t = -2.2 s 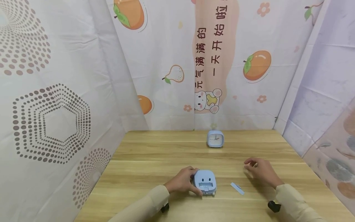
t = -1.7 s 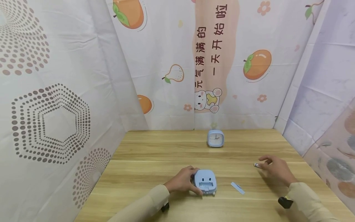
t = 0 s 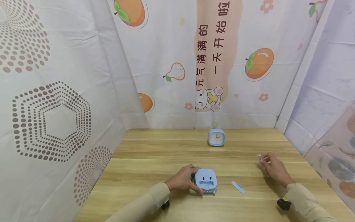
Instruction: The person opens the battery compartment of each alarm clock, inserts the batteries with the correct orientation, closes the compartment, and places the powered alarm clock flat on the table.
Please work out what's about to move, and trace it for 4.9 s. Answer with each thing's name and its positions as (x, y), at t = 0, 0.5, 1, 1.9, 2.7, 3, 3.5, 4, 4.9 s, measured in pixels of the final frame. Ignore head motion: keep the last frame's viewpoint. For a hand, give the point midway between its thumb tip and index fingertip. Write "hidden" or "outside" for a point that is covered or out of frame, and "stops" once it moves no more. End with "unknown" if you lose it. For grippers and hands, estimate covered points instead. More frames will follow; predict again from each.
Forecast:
white battery: (261, 158) (258, 158) (260, 158) (257, 158) (255, 162) (253, 163) (249, 165) (243, 168) (233, 172)
right hand: (262, 160) (259, 162) (257, 158) (257, 159) (257, 164) (256, 166) (252, 167) (246, 170) (236, 175)

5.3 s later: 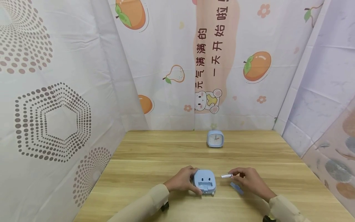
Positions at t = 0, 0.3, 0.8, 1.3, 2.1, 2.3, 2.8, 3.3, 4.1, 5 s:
white battery: (227, 176) (224, 178) (220, 182) (214, 186) (211, 185) (213, 184) (209, 186) (213, 184) (209, 186) (206, 184)
right hand: (230, 178) (227, 180) (222, 184) (217, 187) (215, 187) (216, 185) (212, 189) (216, 187) (213, 189) (208, 185)

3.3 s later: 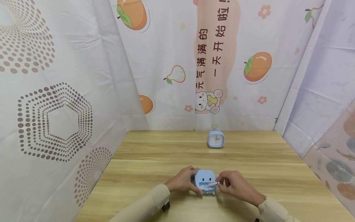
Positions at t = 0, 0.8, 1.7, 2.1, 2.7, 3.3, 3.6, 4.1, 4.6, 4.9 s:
white battery: (214, 184) (210, 186) (207, 184) stops
right hand: (217, 187) (214, 189) (209, 185) (211, 187) (211, 186) (209, 187) (209, 187) (211, 183) (219, 178) (225, 180)

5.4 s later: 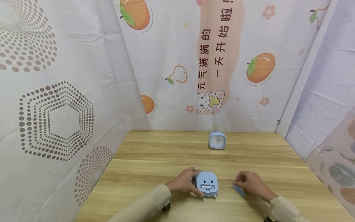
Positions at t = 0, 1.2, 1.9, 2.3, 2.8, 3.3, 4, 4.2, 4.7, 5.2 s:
light blue battery cover: (239, 191) (238, 189) (236, 188) (235, 187) (232, 185) (226, 182) (216, 189) (211, 191) (208, 189) (206, 187)
right hand: (235, 185) (242, 193) (240, 193) (239, 191) (234, 188) (230, 185) (219, 192) (216, 193) (212, 194) (209, 193)

